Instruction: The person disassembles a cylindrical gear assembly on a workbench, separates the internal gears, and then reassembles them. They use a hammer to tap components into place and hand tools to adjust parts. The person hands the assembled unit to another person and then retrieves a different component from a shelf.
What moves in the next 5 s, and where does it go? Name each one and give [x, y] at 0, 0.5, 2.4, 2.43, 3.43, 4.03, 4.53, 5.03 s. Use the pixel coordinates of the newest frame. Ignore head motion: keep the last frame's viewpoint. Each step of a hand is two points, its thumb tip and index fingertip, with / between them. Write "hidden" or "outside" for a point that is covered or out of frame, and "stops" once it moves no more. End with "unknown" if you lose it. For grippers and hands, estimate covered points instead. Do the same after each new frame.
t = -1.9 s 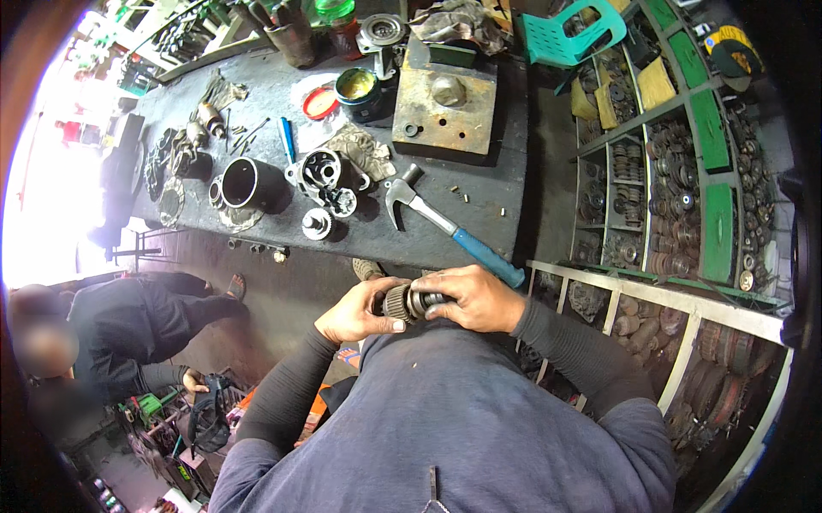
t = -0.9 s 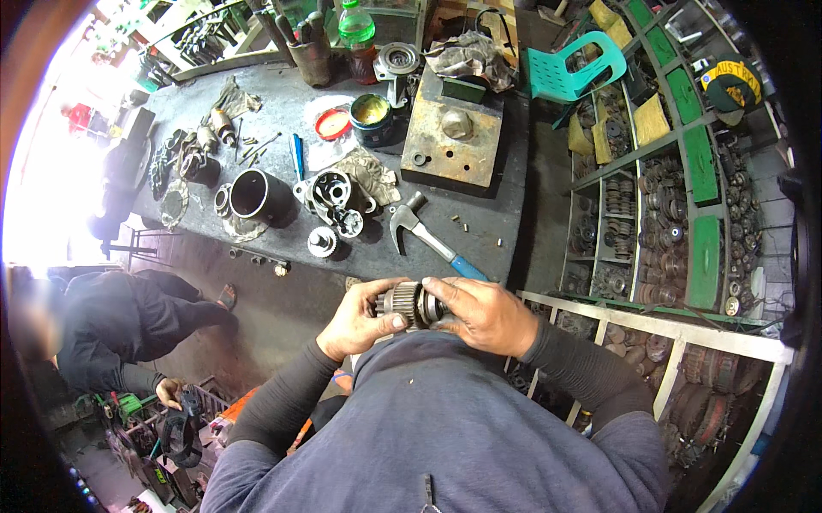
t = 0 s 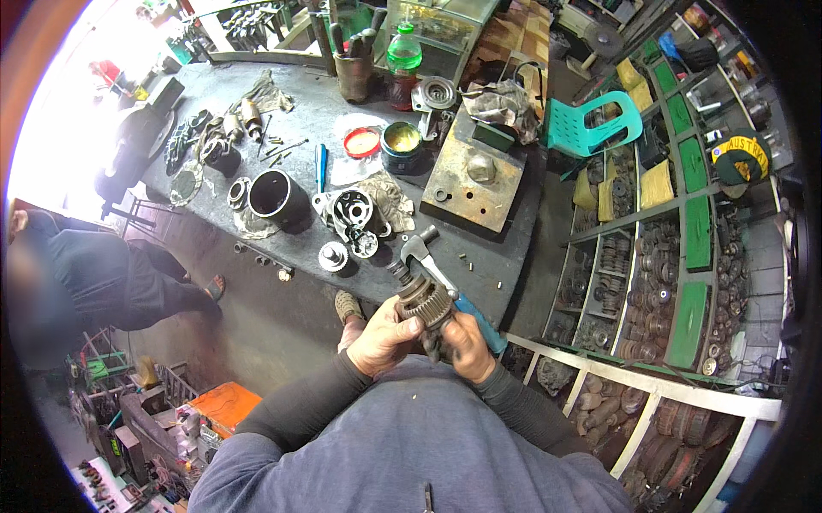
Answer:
dark worn starter drive gear: [423, 299] [421, 301] [314, 326] [307, 328] [338, 342] [357, 338] [361, 338] [350, 355]
shiny silver starter drive gear: [333, 256] [333, 256] [333, 256] [333, 256] [362, 331] [386, 331] [391, 333] [375, 348]
left hand: [414, 324]/[440, 292] [404, 318]/[432, 278] [297, 327]/[315, 309] [288, 328]/[305, 309] [318, 334]/[338, 320] [338, 328]/[361, 317] [344, 328]/[368, 318] [332, 349]/[353, 334]
right hand: [442, 325]/[425, 325] [460, 313]/[433, 345] [345, 320]/[359, 266] [340, 317]/[355, 265] [367, 326]/[362, 331] [391, 320]/[376, 325] [396, 323]/[382, 326] [378, 338]/[368, 341]

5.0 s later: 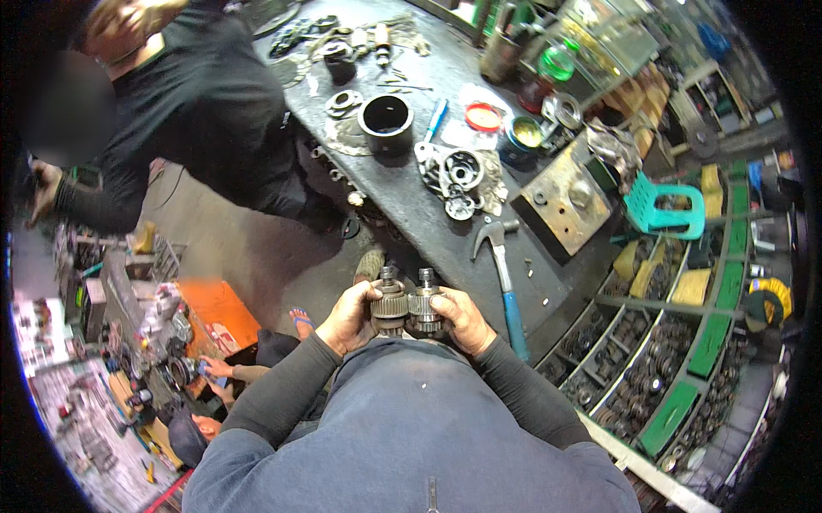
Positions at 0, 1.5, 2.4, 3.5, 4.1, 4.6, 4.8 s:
dark worn starter drive gear: [389, 304] [272, 431] [273, 424] [274, 435] [283, 430] stops
shiny silver starter drive gear: [425, 307] [281, 408] [290, 399] [299, 402] stops
left hand: [376, 290]/[400, 285] [269, 422]/[276, 407] [271, 416]/[280, 400] [273, 425]/[281, 409] stops
right hand: [432, 298]/[413, 297] [275, 397]/[286, 404] [284, 388]/[296, 395] [294, 395]/[302, 397] stops

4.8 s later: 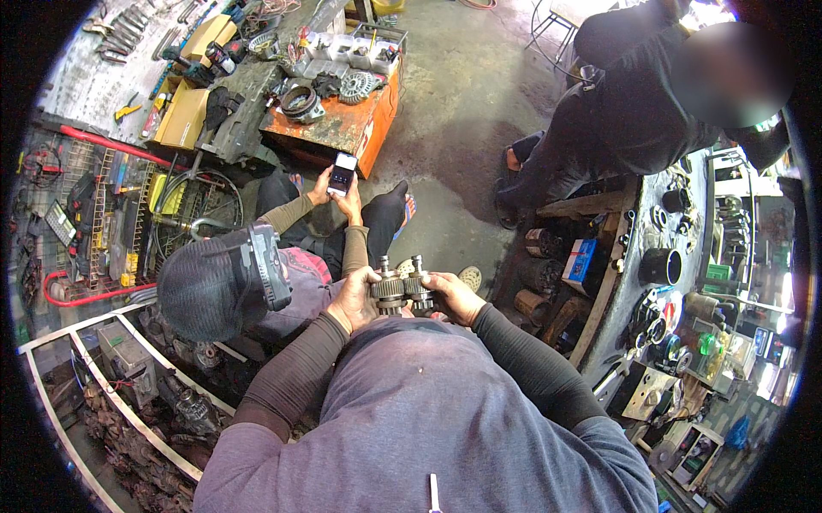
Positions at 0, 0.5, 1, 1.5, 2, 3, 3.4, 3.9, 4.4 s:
dark worn starter drive gear: [388, 290] [387, 289] [392, 281] [484, 259] [632, 301] [642, 308] stops
shiny silver starter drive gear: [419, 289] [418, 288] [427, 285] [560, 309] [610, 356] [625, 343] stops
left hand: [376, 274]/[400, 274] [375, 274]/[399, 274] [373, 265]/[399, 266] [476, 259]/[481, 247] [612, 310]/[623, 288] [597, 277]/[614, 248] [521, 243]/[521, 206] [405, 313]/[382, 288] [370, 350]/[360, 334]
right hand: [424, 279]/[412, 283] [423, 277]/[410, 282] [433, 273]/[418, 278] [564, 313]/[552, 295] [614, 362]/[606, 344] [612, 351]/[626, 355] [682, 351]/[694, 351] [645, 319]/[644, 303] [608, 361]/[621, 342]

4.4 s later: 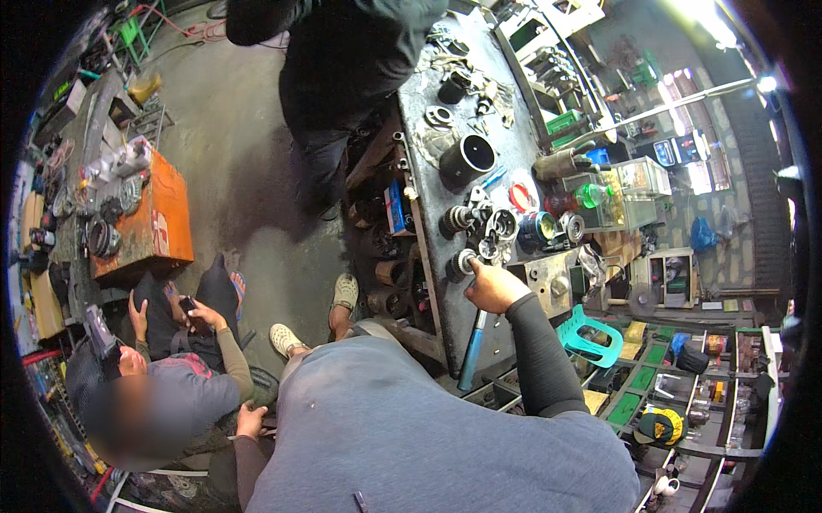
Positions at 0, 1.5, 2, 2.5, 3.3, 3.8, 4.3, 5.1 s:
shiny silver starter drive gear: [465, 263] [435, 257] [471, 265] [458, 279] hidden hidden [470, 265] [470, 265]
dark plaid rag: [428, 33] [428, 33] [428, 33] [428, 33] [428, 33] [428, 33] [428, 33] [429, 61]
left hand: [266, 408]/[253, 398] [258, 437]/[252, 436] [257, 427]/[253, 425] [265, 429]/[256, 423] [156, 288]/[139, 271] [221, 186]/[218, 164] [397, 48]/[419, 33] [415, 47]/[425, 55]
right hand: [468, 290]/[473, 261] [450, 255]/[454, 247] [473, 257]/[481, 252] [459, 261]/[480, 233] [347, 209]/[346, 167] [315, 90]/[324, 65] [373, 57]/[395, 50] [419, 63]/[417, 66]

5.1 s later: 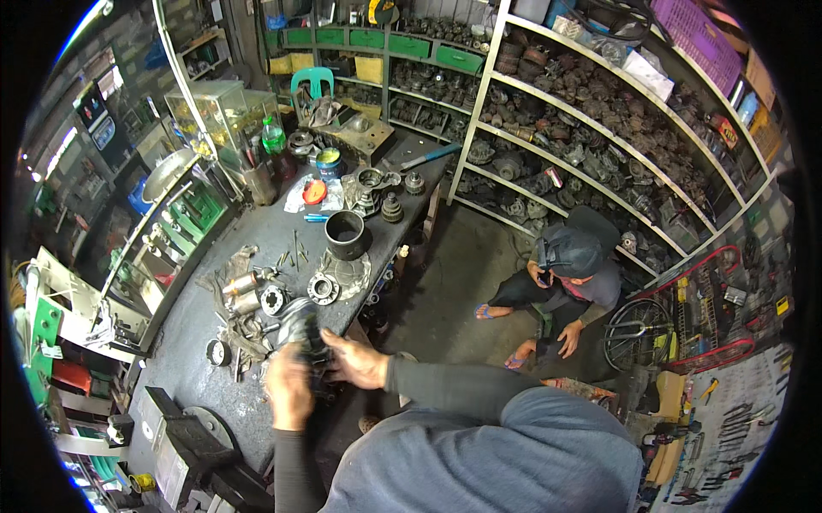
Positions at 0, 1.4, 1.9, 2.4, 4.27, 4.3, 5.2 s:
dark plaid rag: [302, 336] [374, 369] [354, 352] [355, 312] [261, 362] [268, 358] [373, 245]
left hand: [300, 363]/[295, 350] [354, 335]/[347, 332] [293, 353]/[336, 328] [407, 376]/[343, 316] [262, 380]/[224, 369] [270, 376]/[235, 362] [417, 287]/[406, 256]
right hand: [324, 333]/[309, 346] [370, 322]/[335, 355] [333, 356]/[332, 323] [330, 338]/[320, 320] [447, 335]/[429, 325] [444, 333]/[427, 322] [465, 287]/[471, 263]

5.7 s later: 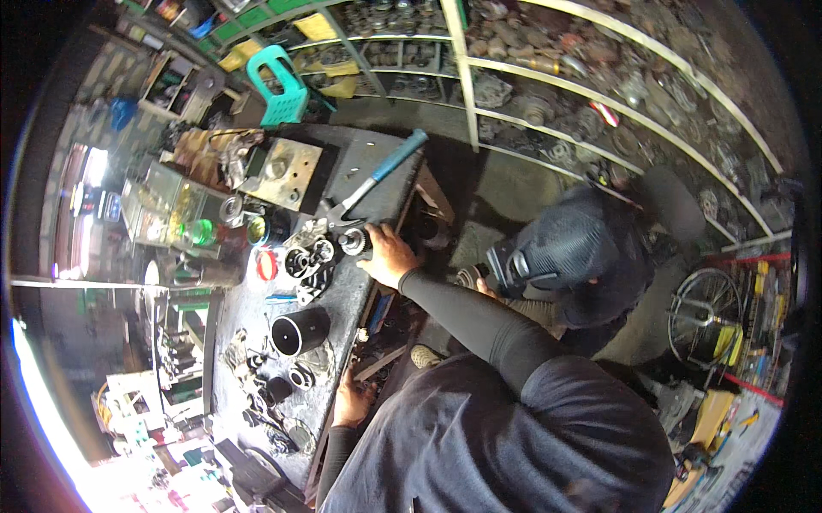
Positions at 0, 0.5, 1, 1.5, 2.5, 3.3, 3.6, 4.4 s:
shiny silver starter drive gear: [356, 241] [375, 252] [456, 312] [468, 322] [472, 321] [498, 334] [497, 333] [487, 318]
left hand: [376, 385]/[354, 364] [383, 439]/[377, 431] [360, 415]/[349, 406] [358, 415]/[355, 409] [385, 392]/[382, 371] [468, 353]/[492, 332] [463, 350]/[482, 328] [407, 378]/[396, 350]
right hand: [361, 264]/[370, 225] [374, 251]/[375, 252] [455, 305]/[450, 301] [467, 314]/[463, 317] [476, 312]/[470, 313] [511, 321]/[501, 322] [506, 318]/[498, 321] [490, 310]/[488, 311]

